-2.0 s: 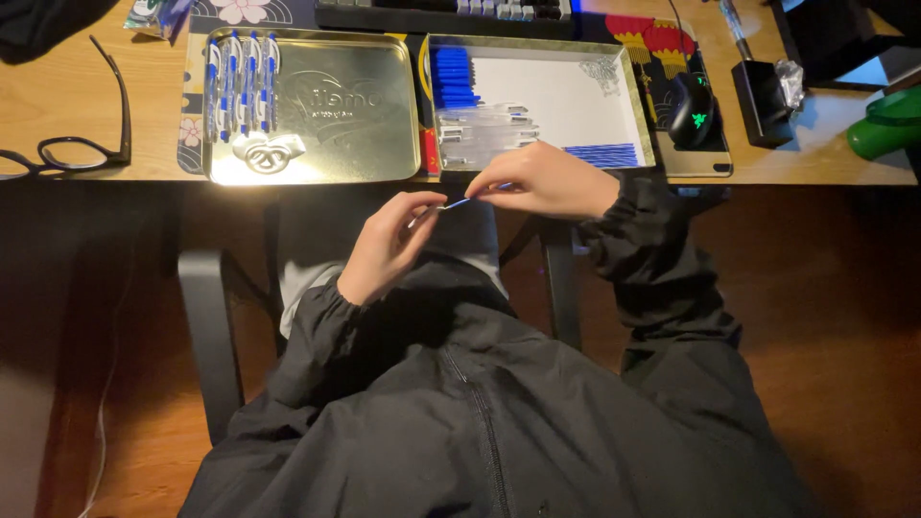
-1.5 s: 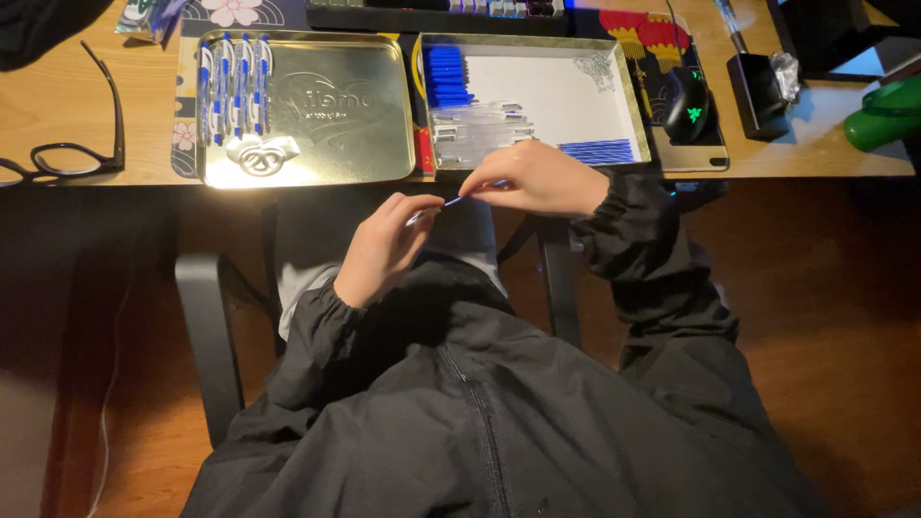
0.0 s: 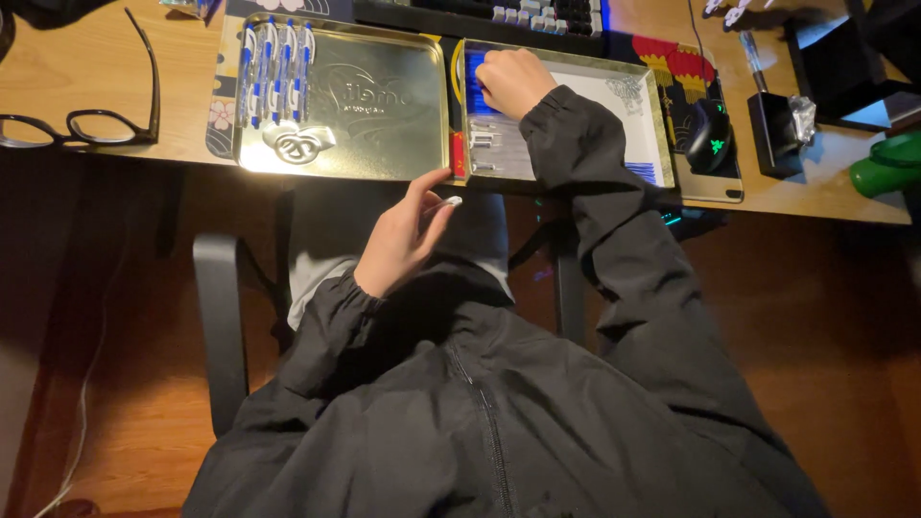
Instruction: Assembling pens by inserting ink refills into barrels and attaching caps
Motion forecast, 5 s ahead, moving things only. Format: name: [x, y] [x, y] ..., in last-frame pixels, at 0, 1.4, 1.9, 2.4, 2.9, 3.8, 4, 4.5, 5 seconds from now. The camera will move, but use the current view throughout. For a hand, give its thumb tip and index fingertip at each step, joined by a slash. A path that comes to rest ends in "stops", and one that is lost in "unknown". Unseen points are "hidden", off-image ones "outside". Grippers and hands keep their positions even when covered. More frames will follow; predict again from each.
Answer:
clear pen barrel with white clip: [439, 207] [437, 234] [434, 228] [431, 225] [437, 226] [478, 239] [479, 242] [479, 237] [476, 230]
left hand: [449, 211]/[448, 173] [466, 229]/[473, 223] [463, 219]/[468, 210] [462, 217]/[463, 202] [465, 223]/[466, 206] [466, 243]/[483, 231] [467, 245]/[483, 233] [476, 242]/[489, 230] [473, 235]/[482, 225]
right hand: [490, 80]/[496, 91] [476, 234]/[469, 228] [477, 214]/[473, 211] [484, 204]/[481, 191] [472, 219]/[470, 210] [476, 249]/[482, 187] [466, 250]/[475, 189] [535, 245]/[524, 180] [526, 250]/[519, 187]

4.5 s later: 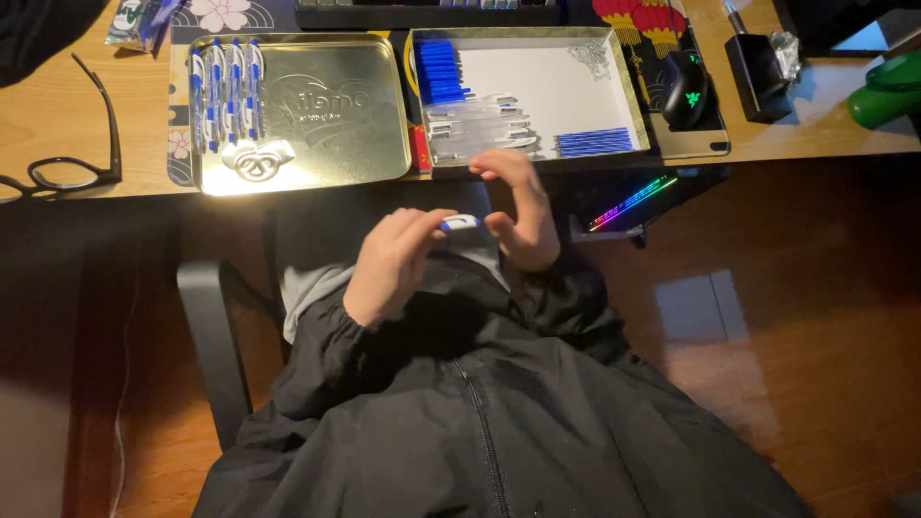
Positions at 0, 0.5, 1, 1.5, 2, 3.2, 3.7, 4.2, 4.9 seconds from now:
clear pen barrel with white clip: [443, 226] [440, 219] [434, 215] [431, 216] [393, 200] [342, 130] [330, 102] [274, 95] [247, 78]
left hand: [441, 231]/[453, 217] [437, 225]/[445, 213] [428, 222]/[439, 207] [428, 221]/[431, 212] [396, 210]/[404, 194] [330, 133]/[331, 136] [349, 130]/[332, 141] [276, 124]/[284, 130] [280, 114]/[269, 119]
right hand: [492, 226]/[476, 161] [484, 233]/[472, 170] [497, 238]/[476, 194] [490, 230]/[476, 178] [478, 219]/[468, 171] [569, 153]/[564, 135] [563, 153]/[555, 138] stops

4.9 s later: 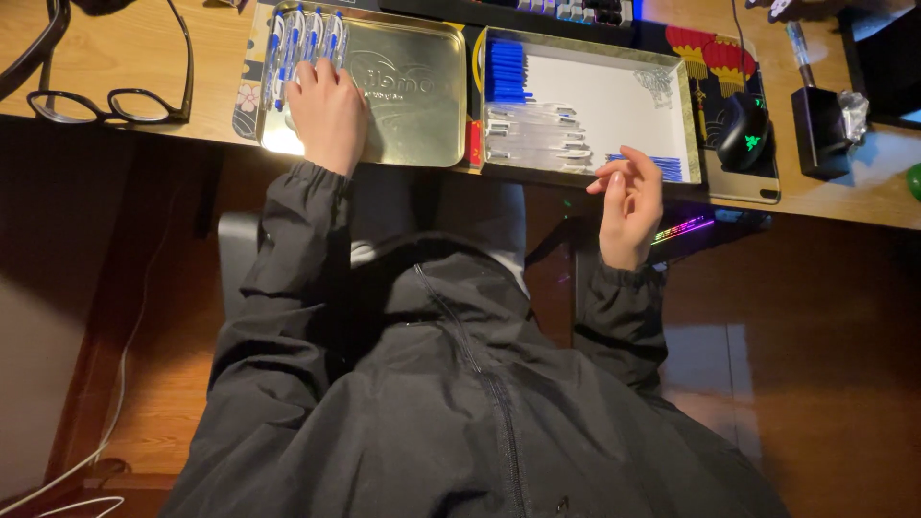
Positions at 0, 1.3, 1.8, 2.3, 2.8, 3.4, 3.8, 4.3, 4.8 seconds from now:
clear pen barrel with white clip: [332, 52] [347, 65] stops
clear pen barrel with white clip: hidden hidden hidden [532, 81] [538, 227] [505, 226] [505, 226] [501, 221] [497, 216]
small metal spring: hidden hidden hidden hidden [584, 187] [544, 211] [544, 215] [538, 213] [533, 211]
left hand: [352, 91]/[340, 94] [509, 105]/[502, 103] [496, 107]/[500, 112] [477, 114]/[488, 89] [510, 231]/[525, 221] [511, 243]/[518, 223] [509, 240]/[513, 222] [500, 236]/[507, 219] [494, 232]/[501, 216]
right hand: [618, 174]/[621, 153] [680, 112]/[677, 104] [668, 121]/[671, 130] [631, 128]/[634, 127] [562, 189]/[574, 183] [527, 214]/[538, 214] [528, 216]/[538, 219] [525, 216]/[534, 218] [519, 215]/[528, 209]

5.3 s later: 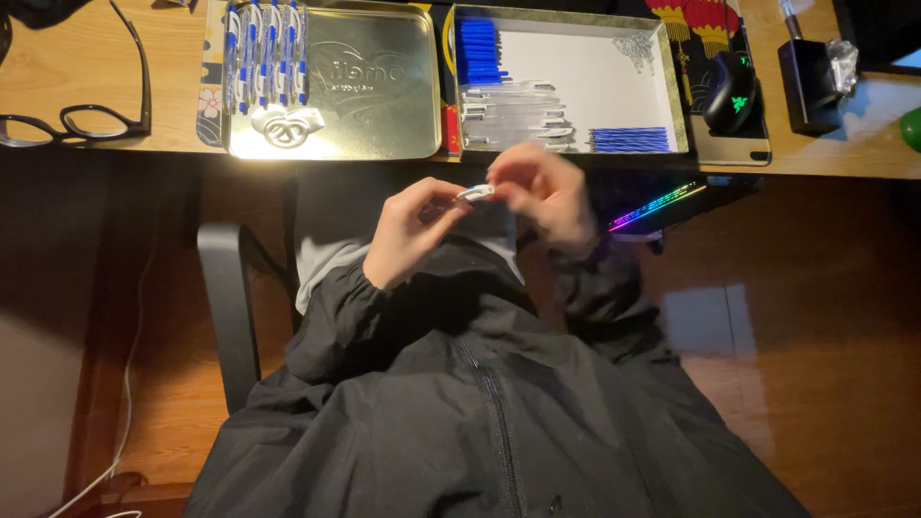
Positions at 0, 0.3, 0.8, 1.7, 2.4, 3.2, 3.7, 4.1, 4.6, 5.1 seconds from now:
thin blue ink refill: hidden hidden hidden [633, 130] [632, 104] [513, 173] [510, 179] [494, 190] hidden hidden
left hand: [467, 213]/[468, 199] [469, 206]/[469, 198] [474, 210]/[474, 204] [470, 209]/[472, 199] [468, 205]/[467, 197] [470, 211]/[484, 181] [471, 210]/[484, 181] [472, 215]/[492, 186] [459, 202]/[470, 178] [455, 199]/[468, 177]
right hand: [492, 187]/[494, 175] [611, 113]/[609, 109] [626, 131]/[629, 129] [627, 130]/[629, 131] [631, 103]/[630, 107] [528, 172]/[520, 171] [531, 177]/[523, 176] [504, 188]/[499, 184] [504, 74]/[520, 80] [505, 71]/[509, 66]

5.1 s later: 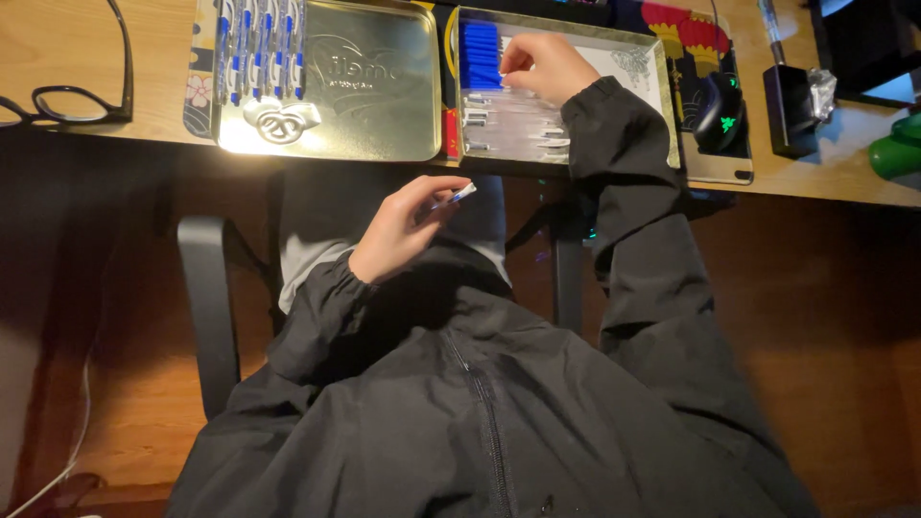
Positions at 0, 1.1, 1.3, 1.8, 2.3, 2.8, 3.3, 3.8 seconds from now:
clear pen barrel with white clip: [449, 200] [441, 212] [437, 213] [441, 221] [438, 224] [464, 205] [469, 213] [477, 220]
blue pen cap: [495, 76] [484, 203] [482, 201] [473, 204] [463, 214] hidden hidden hidden
left hand: [452, 207]/[467, 186] [463, 211]/[466, 197] [463, 207]/[466, 197] [465, 215]/[469, 206] [467, 222]/[469, 209] [451, 206]/[464, 198] [463, 217]/[479, 213] [466, 218]/[477, 214]
right hand: [503, 79]/[507, 74] [508, 202]/[501, 197] [503, 199]/[494, 197] [484, 199]/[486, 192] [463, 214]/[468, 207] [489, 196]/[491, 196] [492, 213]/[480, 206] [468, 237]/[489, 144]

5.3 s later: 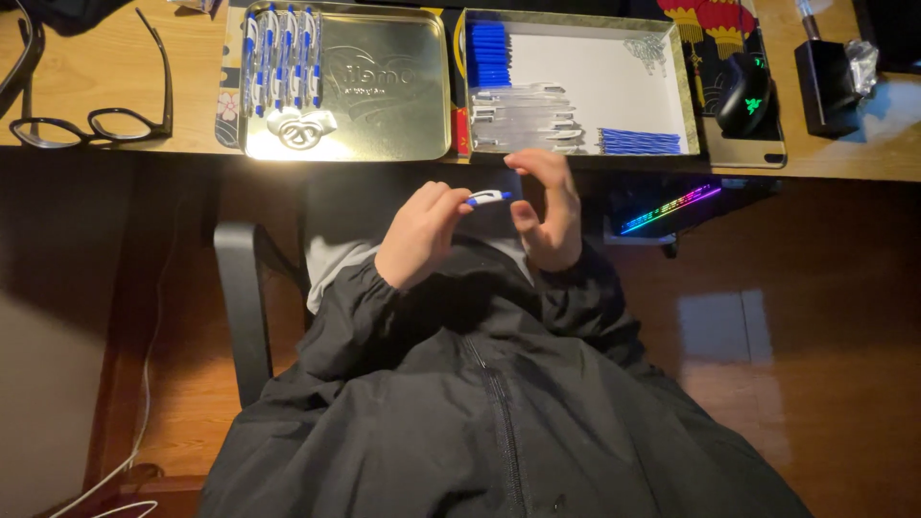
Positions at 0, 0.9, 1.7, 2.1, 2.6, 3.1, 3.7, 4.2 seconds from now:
clear pen barrel with white clip: [476, 200] [472, 212] [397, 120] [368, 77] [313, 27] [319, 53] stops
left hand: [468, 207]/[471, 199] [485, 211]/[480, 205] [390, 135]/[396, 117] [368, 93]/[364, 100] [321, 41]/[317, 40] [433, 167]/[418, 150] [414, 159]/[416, 157] [419, 161]/[418, 154]
right hand: [513, 208]/[511, 159] [450, 240]/[460, 168] [523, 192]/[530, 137] [509, 193]/[509, 149] [506, 190]/[508, 145] [507, 175]/[518, 150] [519, 166]/[533, 151] [521, 161]/[535, 153]

